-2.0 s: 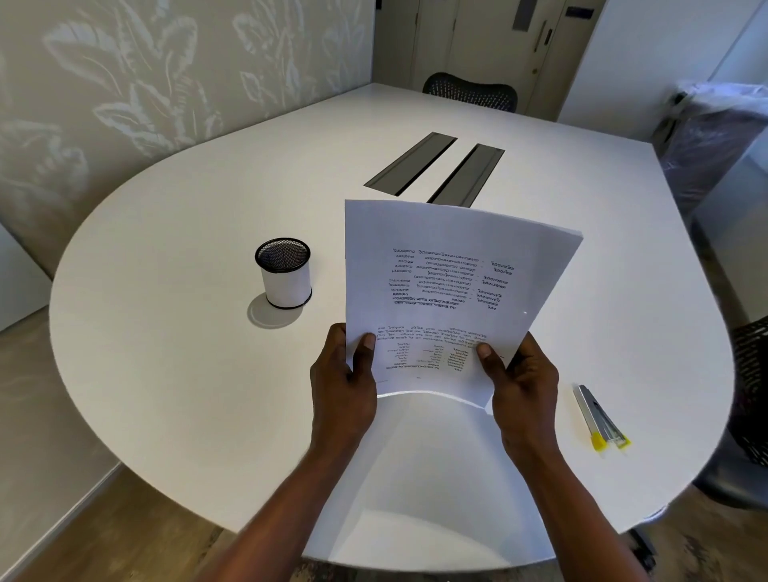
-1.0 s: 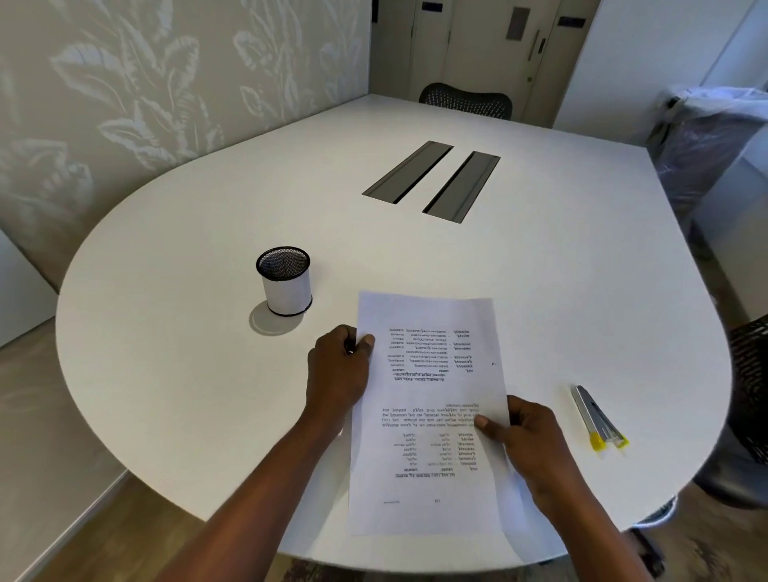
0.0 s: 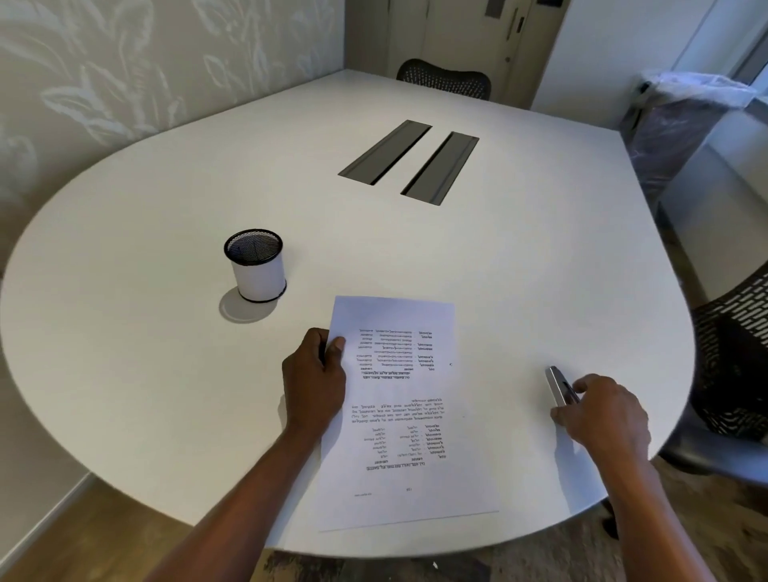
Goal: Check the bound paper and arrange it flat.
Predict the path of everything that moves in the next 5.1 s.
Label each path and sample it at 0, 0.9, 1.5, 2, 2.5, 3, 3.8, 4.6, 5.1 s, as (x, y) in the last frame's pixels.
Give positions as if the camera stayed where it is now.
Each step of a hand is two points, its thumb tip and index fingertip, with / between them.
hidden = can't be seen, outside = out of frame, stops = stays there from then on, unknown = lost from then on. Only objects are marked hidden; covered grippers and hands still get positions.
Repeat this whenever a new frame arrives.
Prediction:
stack of printed white paper: (397, 406) (404, 407) (395, 400) (398, 395) (405, 380) (425, 271) (423, 295) (432, 318) (427, 400)
silver and yellow stapler: (562, 390) (397, 266) (393, 259) (497, 343) (516, 348) stops
left hand: (333, 340)/(330, 358) (335, 340)/(332, 356) (332, 339)/(332, 356) (331, 337)/(330, 357) (337, 316)/(330, 341) (339, 239)/(341, 251) (342, 290)/(342, 298) (346, 299)/(348, 321) (344, 313)/(350, 329)
right hand: (562, 418)/(575, 401) (396, 296)/(402, 257) (393, 278)/(399, 252) (507, 363)/(511, 375) (498, 332)/(513, 323) (470, 276)/(480, 262) (470, 311)/(477, 290) (478, 322)/(481, 303) (464, 386)/(460, 372)

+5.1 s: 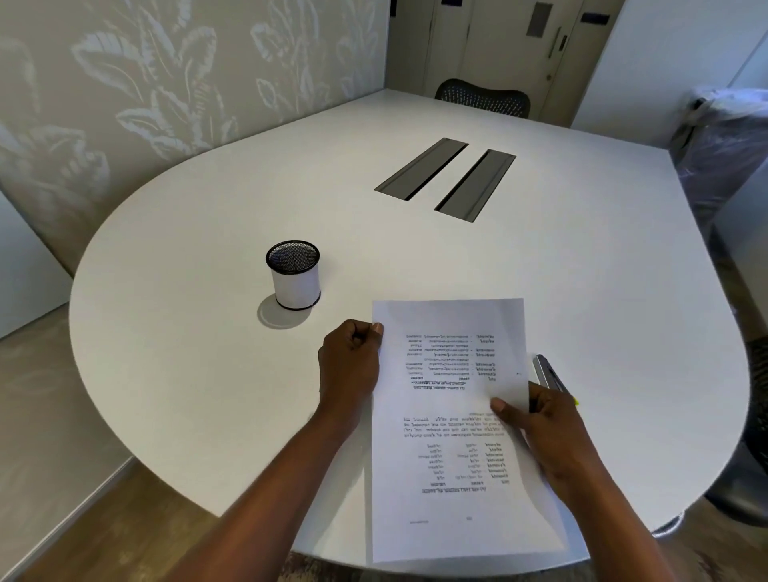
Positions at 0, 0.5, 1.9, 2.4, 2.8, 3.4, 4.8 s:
stack of printed white paper: (454, 416) (435, 423) (431, 427) (431, 431) (430, 430) (432, 429) (429, 420)
silver and yellow stapler: (552, 379) (552, 379) (405, 286) (382, 296) (382, 298) (462, 297) (564, 383)
left hand: (375, 324)/(380, 340) (363, 338)/(365, 349) (365, 340)/(364, 353) (367, 340)/(367, 353) (366, 340)/(366, 352) (366, 341)/(366, 353) (374, 330)/(371, 344)
right hand: (492, 405)/(488, 391) (515, 387)/(521, 381) (400, 313)/(406, 285) (378, 320)/(382, 285) (380, 322)/(379, 292) (446, 313)/(464, 293) (489, 396)/(501, 367)

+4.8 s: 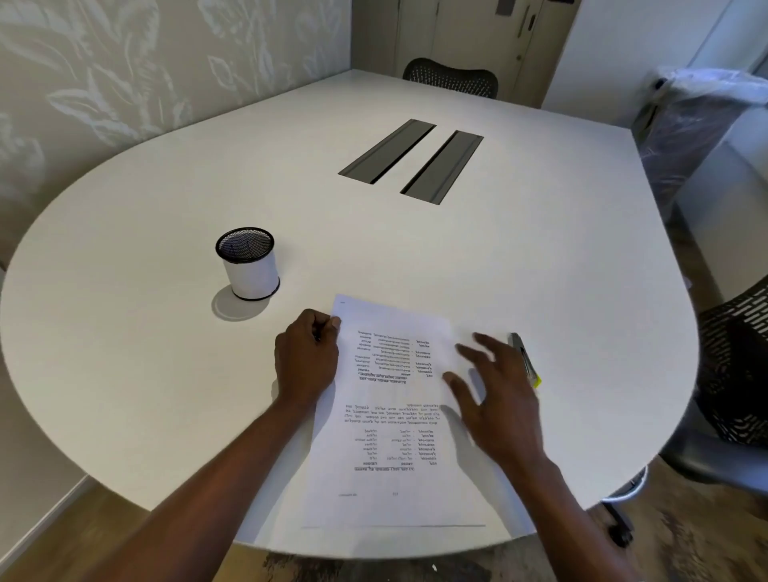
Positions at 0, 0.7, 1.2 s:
stack of printed white paper: (391, 406) (394, 379) (395, 373)
left hand: (332, 317)/(330, 332) (378, 360)/(347, 311) (379, 369)/(350, 315)
right hand: (449, 378)/(460, 349) (418, 372)/(431, 346) (418, 367)/(431, 339)

